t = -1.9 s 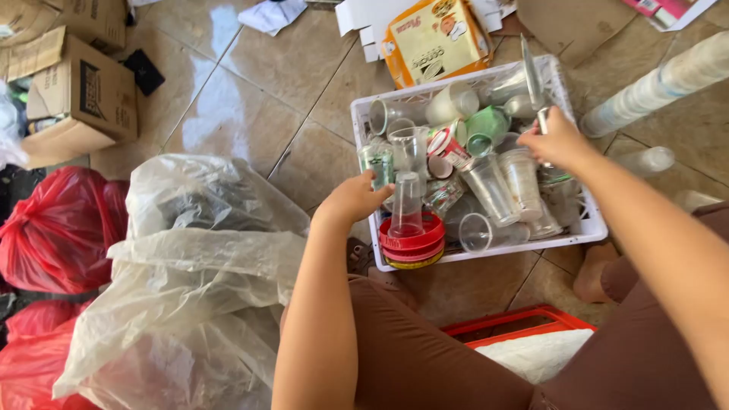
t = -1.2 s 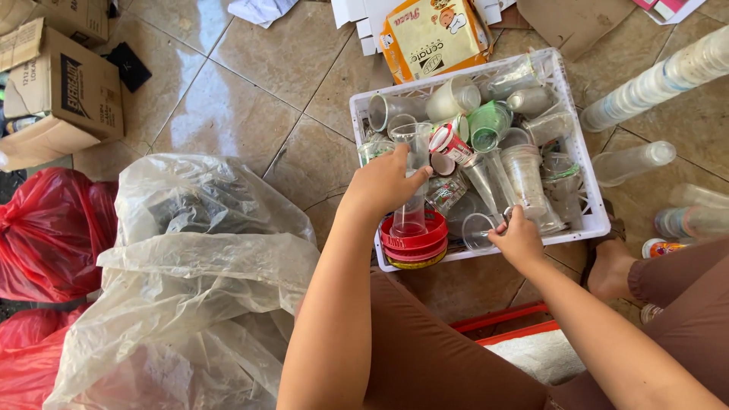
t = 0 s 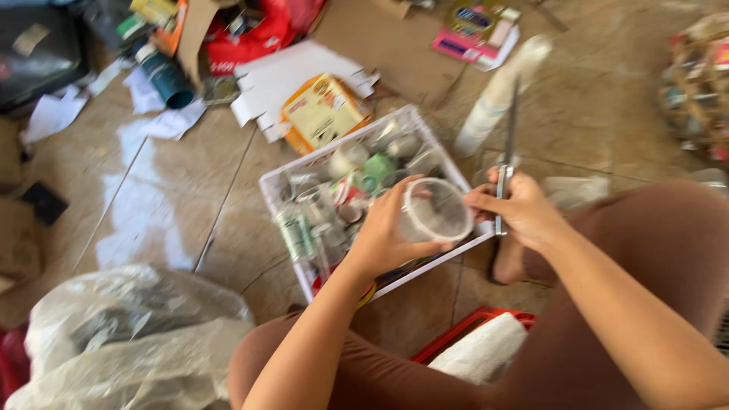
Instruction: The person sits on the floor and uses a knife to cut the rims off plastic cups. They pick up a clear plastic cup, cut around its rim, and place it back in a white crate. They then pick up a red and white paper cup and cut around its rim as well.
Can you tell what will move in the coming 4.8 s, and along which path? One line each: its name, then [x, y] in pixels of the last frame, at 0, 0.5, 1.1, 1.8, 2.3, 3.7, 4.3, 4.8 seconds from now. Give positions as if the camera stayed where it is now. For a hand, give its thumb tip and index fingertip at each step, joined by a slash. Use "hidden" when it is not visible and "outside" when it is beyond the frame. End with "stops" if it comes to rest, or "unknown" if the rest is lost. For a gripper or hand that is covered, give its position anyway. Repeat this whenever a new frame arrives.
large clear plastic cup: [433, 212] [493, 217] [460, 236] [404, 218] [409, 193] [454, 176] [431, 157] [431, 155]
steel kitchen knife: [508, 154] [522, 139] [469, 145] [473, 198] [459, 195] [467, 185] [472, 196] [469, 194]
left hand: [445, 253]/[423, 177] [469, 242]/[430, 173] [465, 281]/[428, 211] [354, 215]/[397, 196] [367, 216]/[404, 186] [469, 284]/[441, 203] [446, 261]/[414, 189] [441, 253]/[412, 187]
right hand: [473, 198]/[494, 180] [491, 186]/[510, 169] [493, 159]/[468, 186] [492, 177]/[464, 214] [490, 190]/[459, 214] [491, 182]/[473, 222] [482, 208]/[467, 218] [479, 208]/[464, 219]

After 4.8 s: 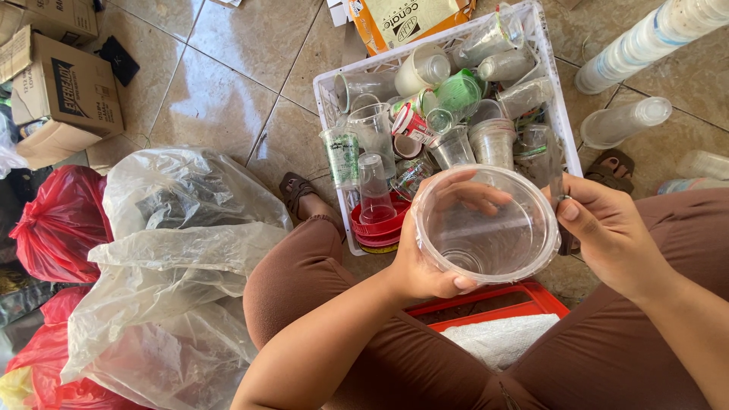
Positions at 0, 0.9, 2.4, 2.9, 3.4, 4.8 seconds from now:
large clear plastic cup: [482, 229] [464, 214] [495, 217] [480, 208] [450, 195] [485, 201]
steel kitchen knife: [557, 182] [544, 191] [567, 180] [554, 174] [532, 191] [558, 171]
left hand: [478, 281]/[472, 170] [455, 266]/[452, 156] [493, 256]/[483, 163] [477, 242]/[467, 153] [444, 224]/[433, 139] [496, 256]/[456, 152]
right hand: [564, 208]/[536, 211] [550, 206]/[543, 224] [576, 186]/[551, 207] [563, 190]/[542, 213] [542, 203]/[535, 231] [566, 189]/[547, 209]

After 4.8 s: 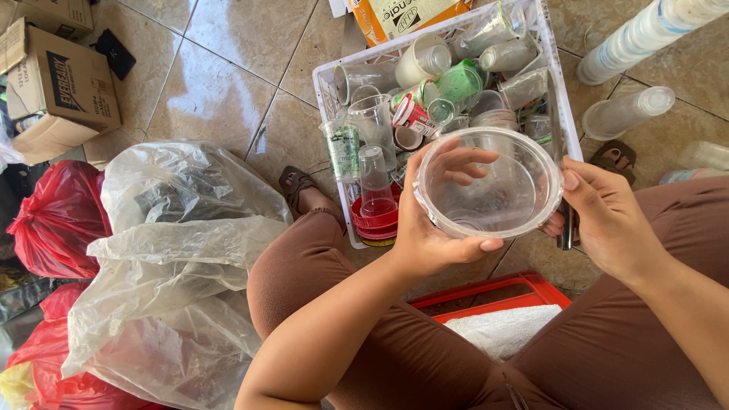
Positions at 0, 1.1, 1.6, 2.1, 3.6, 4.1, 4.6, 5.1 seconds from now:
large clear plastic cup: [485, 189] [477, 183] [465, 177] [438, 169] [454, 166] [473, 175] [473, 172] [464, 168]
steel kitchen knife: [559, 159] [558, 162] [552, 172] [538, 174] [544, 167] stops
left hand: [497, 245]/[456, 140] [489, 240]/[448, 135] [479, 237]/[434, 127] [452, 220]/[407, 114] [470, 208]/[423, 116] [488, 216]/[447, 128] [490, 221]/[442, 126] [482, 210]/[429, 119]
right hand: [568, 177]/[548, 198] [566, 181]/[543, 201] [561, 188]/[550, 215] [551, 194]/[552, 214] [556, 185]/[565, 209] [565, 180]/[566, 205] [565, 181]/[566, 206] [561, 183]/[558, 208]

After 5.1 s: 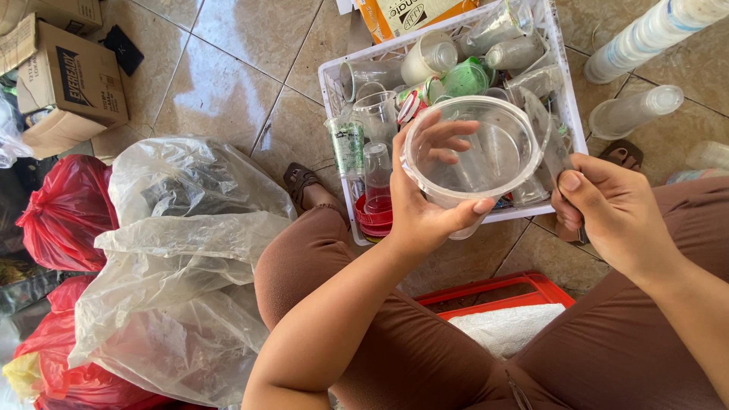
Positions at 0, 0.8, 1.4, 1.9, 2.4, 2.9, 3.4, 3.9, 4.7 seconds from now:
large clear plastic cup: [470, 161] [437, 144] [443, 139] [460, 143] [457, 141] [447, 137] [435, 134] [438, 136] [459, 151]
steel kitchen knife: [552, 157] [530, 167] [538, 158] [548, 144] [546, 148] [541, 152] [537, 157] [538, 157] [543, 147]
left hand: [488, 203]/[436, 112] [460, 173]/[400, 103] [474, 170]/[402, 99] [493, 179]/[421, 100] [490, 179]/[417, 102] [484, 174]/[410, 101] [471, 165]/[396, 99] [471, 165]/[402, 98] [494, 181]/[422, 110]
right hand: [567, 177]/[564, 203] [543, 189]/[554, 218] [562, 176]/[539, 190] [567, 172]/[543, 181] [560, 175]/[543, 187] [558, 178]/[547, 192] [558, 183]/[554, 200] [558, 182]/[551, 197] [565, 176]/[553, 187]

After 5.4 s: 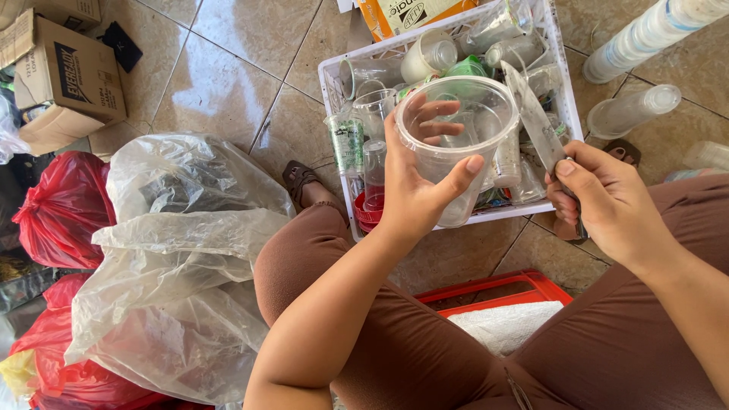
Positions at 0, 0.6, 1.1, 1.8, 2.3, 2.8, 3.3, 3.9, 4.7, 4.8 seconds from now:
large clear plastic cup: [457, 142] [435, 132] [436, 128] [445, 132] [449, 136] [466, 145] [455, 140] [444, 134] [471, 143] [474, 143]
steel kitchen knife: [544, 139] [534, 150] [535, 146] [540, 141] [543, 140] [552, 136] [547, 137] [541, 141] [554, 134] [555, 134]
left hand: [475, 164]/[426, 95] [456, 148]/[400, 90] [465, 148]/[392, 91] [481, 163]/[399, 97] [479, 164]/[407, 98] [492, 180]/[426, 104] [484, 166]/[411, 97] [470, 155]/[397, 93] [497, 184]/[429, 105] [499, 187]/[429, 105]

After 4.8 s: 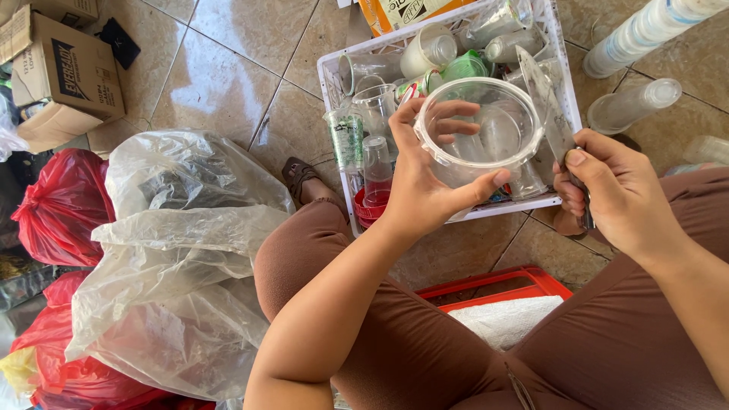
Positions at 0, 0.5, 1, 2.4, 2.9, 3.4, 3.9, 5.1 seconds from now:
large clear plastic cup: [476, 138] [491, 149] [496, 158] [500, 169] [498, 168] [481, 160] [469, 156] [495, 169]
steel kitchen knife: [557, 130] [573, 129] [574, 129] [579, 138] [574, 137] [566, 139] [560, 141] [574, 137]
left hand: [500, 182]/[431, 99] [500, 208]/[445, 112] [500, 221]/[447, 119] [508, 225]/[451, 133] [504, 227]/[446, 131] [490, 230]/[430, 124] [479, 227]/[416, 121] [498, 228]/[445, 128]
right hand: [573, 159]/[558, 173] [582, 152]/[569, 164] [583, 156]/[566, 166] [586, 162]/[563, 167] [585, 164]/[560, 167] [582, 170]/[561, 182] [579, 172]/[562, 185] [586, 167]/[565, 171]

